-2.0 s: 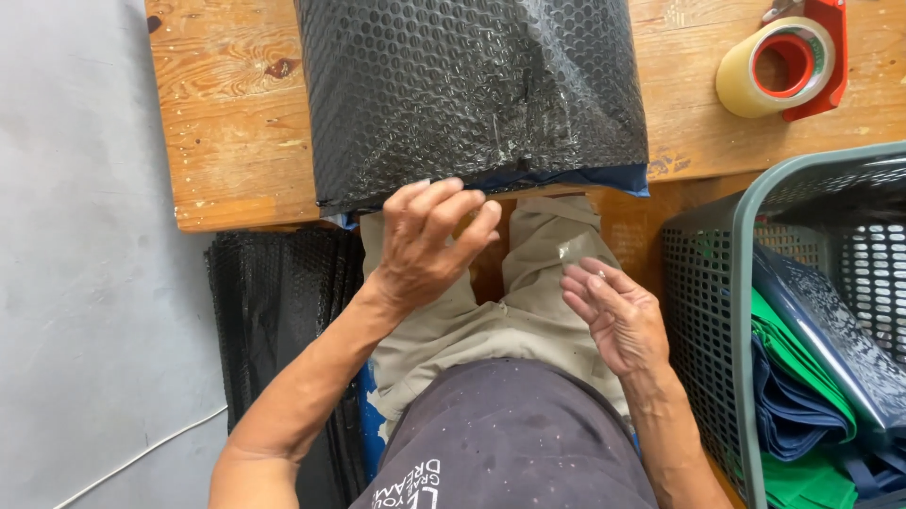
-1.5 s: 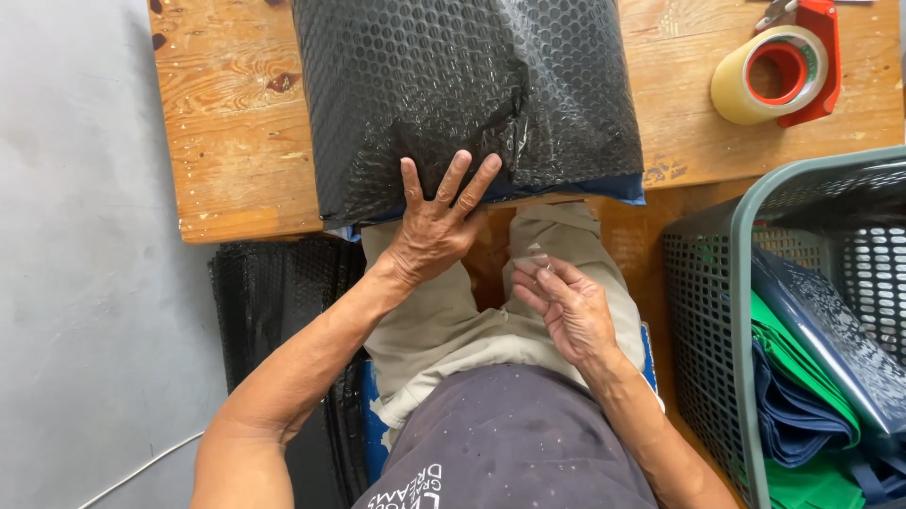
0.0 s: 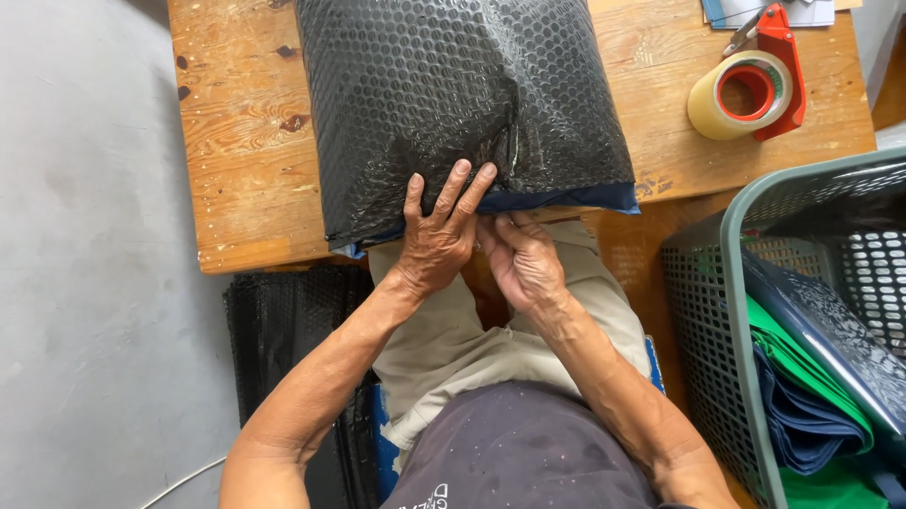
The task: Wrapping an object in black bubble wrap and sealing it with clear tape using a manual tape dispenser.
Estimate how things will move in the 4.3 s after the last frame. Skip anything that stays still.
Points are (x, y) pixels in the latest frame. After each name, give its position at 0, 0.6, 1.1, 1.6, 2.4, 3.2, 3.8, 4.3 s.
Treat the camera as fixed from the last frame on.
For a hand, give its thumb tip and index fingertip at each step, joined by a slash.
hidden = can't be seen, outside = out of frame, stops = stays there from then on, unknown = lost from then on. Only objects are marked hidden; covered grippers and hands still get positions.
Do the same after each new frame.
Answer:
black bubble-wrapped package: (464, 106) (466, 107) (466, 107) (461, 117) stops
strip of clear tape: (494, 226) (495, 241) (491, 241) (481, 243) (477, 244) (481, 242) stops
left hand: (472, 206)/(481, 200) (526, 208)/(524, 162) (503, 212)/(515, 190) (486, 221)/(498, 205) (473, 217)/(497, 202) (475, 218)/(472, 221) (466, 208)/(474, 212) (467, 208)/(474, 211)
right hand: (498, 219)/(496, 192) (498, 226)/(496, 220) (500, 236)/(514, 230) (490, 253)/(493, 231) (499, 251)/(486, 247) (501, 249)/(489, 246) (497, 250)/(485, 246) (493, 252)/(483, 249)

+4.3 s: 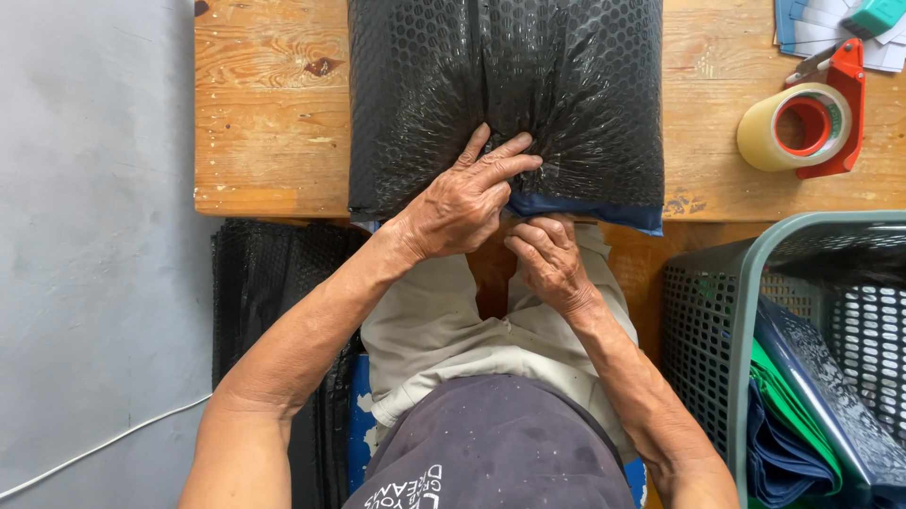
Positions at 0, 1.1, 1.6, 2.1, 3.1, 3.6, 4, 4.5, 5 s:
black bubble-wrapped package: (505, 99) (508, 97) (501, 88) (497, 86) (500, 74) stops
strip of clear tape: (508, 226) (509, 237) (513, 222) (514, 210) (524, 195) (525, 196) (521, 199) (519, 193) (526, 193)
left hand: (500, 193)/(506, 198) (516, 194)/(528, 192) (512, 196)/(515, 200) (511, 214)/(515, 202) (509, 180)/(505, 178) (509, 183)/(511, 177) (509, 186)/(509, 183) (497, 206)/(499, 198) (511, 228)/(492, 206)
right hand: (517, 244)/(505, 239) (521, 247)/(514, 238) (527, 227)/(514, 222) (522, 204)/(521, 204) (521, 167)/(598, 132) (523, 183)/(600, 117) (520, 194)/(593, 116) (516, 170)/(598, 111) (495, 154)/(579, 33)

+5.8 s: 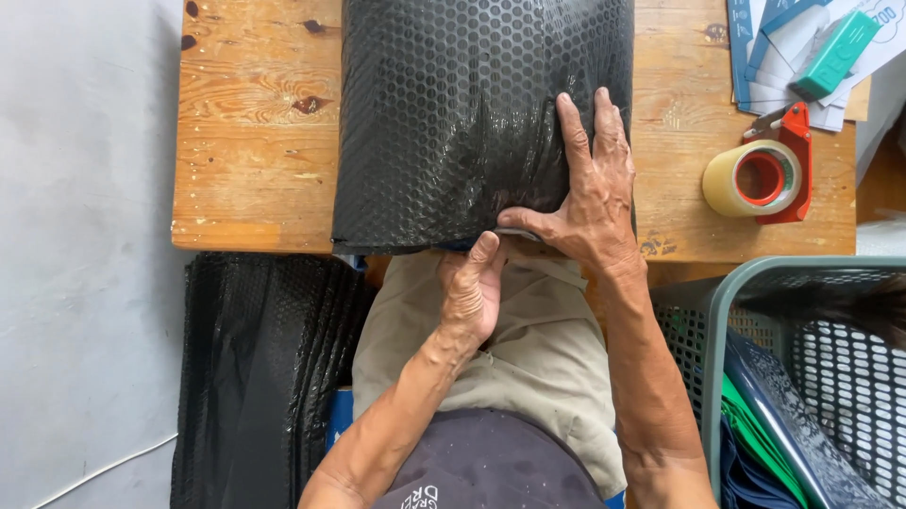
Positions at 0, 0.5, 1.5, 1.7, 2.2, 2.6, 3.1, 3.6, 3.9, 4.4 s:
black bubble-wrapped package: (486, 113) (488, 109) (487, 121) (488, 119) (490, 113) (491, 112) (509, 100) (526, 107) (519, 107) (518, 108)
strip of clear tape: (517, 233) (514, 231) (510, 226) (504, 231) (504, 231) (491, 228) hidden hidden hidden hidden
left hand: (496, 234)/(490, 217) (513, 212)/(493, 203) (498, 210)/(477, 193) (483, 217)/(455, 198) (474, 210)/(455, 201) (473, 201)/(443, 194) (392, 216)/(347, 181) (409, 267)/(381, 204) (412, 253)/(384, 219) (402, 244)/(393, 230)
right hand: (495, 215)/(565, 99) (502, 238)/(563, 106) (507, 237)/(561, 114) (508, 254)/(561, 115) (505, 266)/(538, 232) (512, 195)/(492, 197) (519, 186)/(520, 190) (447, 283)/(501, 208) (434, 257)/(432, 182) (443, 227)/(431, 186)

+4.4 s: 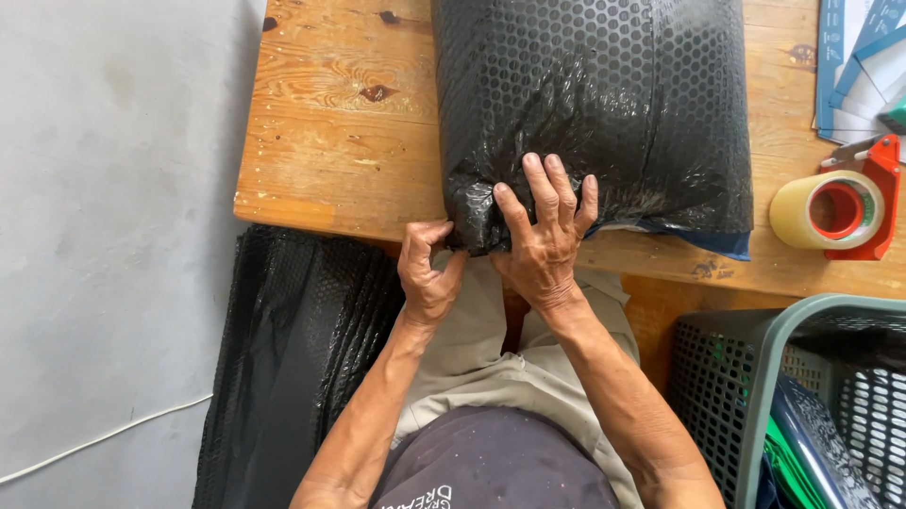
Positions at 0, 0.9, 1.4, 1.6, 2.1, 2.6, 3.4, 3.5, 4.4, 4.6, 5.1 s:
black bubble-wrapped package: (595, 113) (598, 119) (602, 99) (600, 167) stops
red tape dispenser with tape roll: (837, 206) (837, 206) (851, 203) (868, 213) (675, 337) (623, 351) (611, 373) (611, 371) (602, 371) (603, 369) (595, 363)
left hand: (456, 238)/(449, 223) (471, 229)/(444, 219) (479, 232)/(453, 227) (521, 282)/(496, 266) (572, 275)/(625, 277) (579, 315)/(578, 298) (523, 300)/(517, 278) (522, 300)/(518, 277) (507, 293)/(501, 269) (516, 298)/(510, 272) (531, 302)/(529, 268)
right hand: (500, 225)/(496, 183) (505, 250)/(495, 233) (841, 215)/(871, 205) (880, 234)/(897, 190) (697, 354)/(666, 326) (653, 368)/(619, 342) (643, 386)/(603, 368) (644, 389)/(601, 367) (640, 386)/(595, 365) (639, 386)/(594, 361) (626, 383)/(586, 351)

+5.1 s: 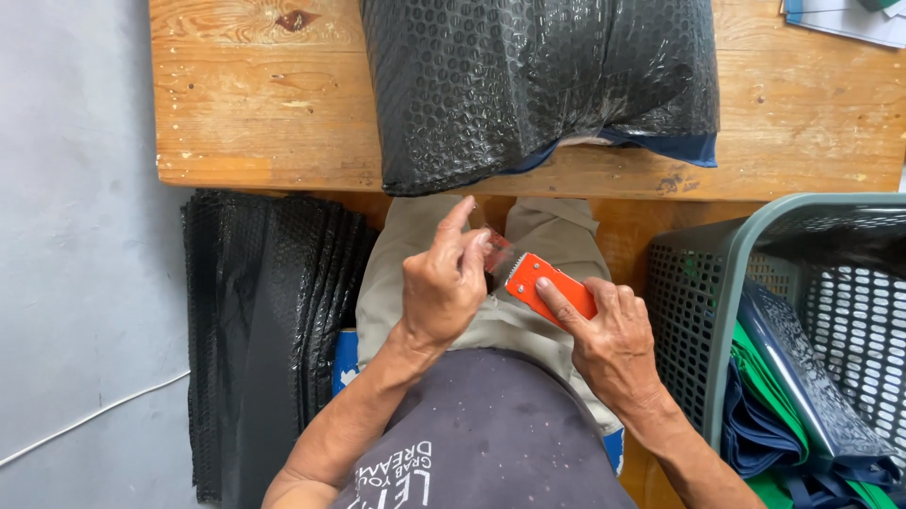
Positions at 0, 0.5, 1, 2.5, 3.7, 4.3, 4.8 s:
red tape dispenser with tape roll: (551, 293) (559, 306) (558, 293) (673, 209) (814, 101) stops
strip of clear tape: (497, 254) (496, 264) (499, 257) hidden (527, 220) (501, 212) (498, 247)
left hand: (478, 237)/(472, 201) (456, 228)/(442, 196) (473, 230)/(461, 193) outside (496, 209)/(485, 174) (428, 232)/(454, 188) (434, 227)/(442, 216)
right hand: (586, 309)/(543, 282) (590, 314)/(550, 300) (588, 304)/(549, 285) (659, 219)/(695, 177) (559, 235)/(530, 194) (514, 222)/(507, 221) (523, 311)/(526, 312)

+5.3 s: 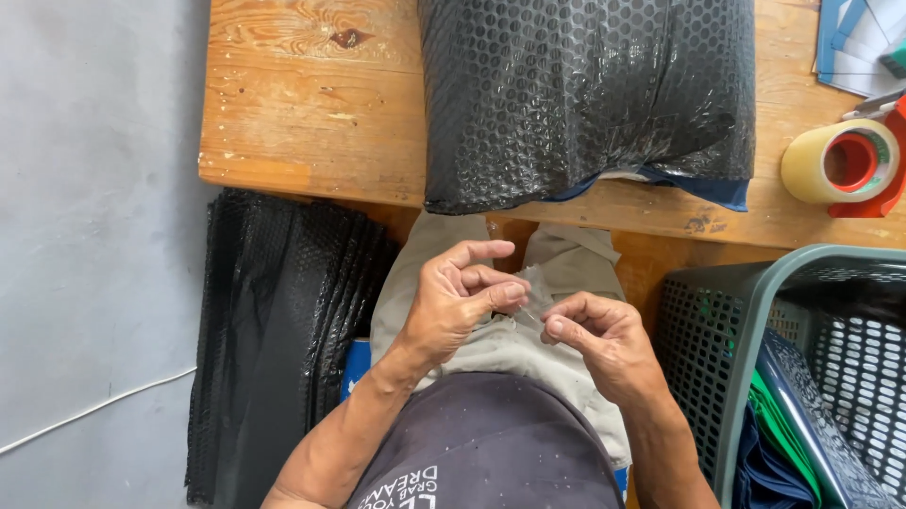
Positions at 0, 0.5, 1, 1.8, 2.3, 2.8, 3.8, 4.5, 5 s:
black bubble-wrapped package: (587, 88) (587, 88) (585, 90) (584, 85) (589, 75) (589, 80) (569, 72) (559, 58) (552, 39)
strip of clear tape: (532, 298) (500, 312) (472, 271) (460, 247) (459, 247) (469, 246) (454, 240) (454, 234) (456, 211)
left hand: (524, 292)/(515, 253) (442, 224)/(399, 184) (448, 206)/(459, 202) (448, 205)/(463, 189) (439, 163)/(436, 149) (456, 172)/(454, 158) (470, 195)/(483, 187) (458, 228)/(475, 199) (470, 210)/(453, 198)
right hand: (548, 323)/(546, 318) (514, 313)/(507, 290) (475, 267)/(473, 231) (470, 228)/(461, 201) (477, 234)/(472, 221) (478, 269)/(482, 236) (459, 254)/(463, 242) (466, 251)/(462, 242) (445, 201)/(479, 166)

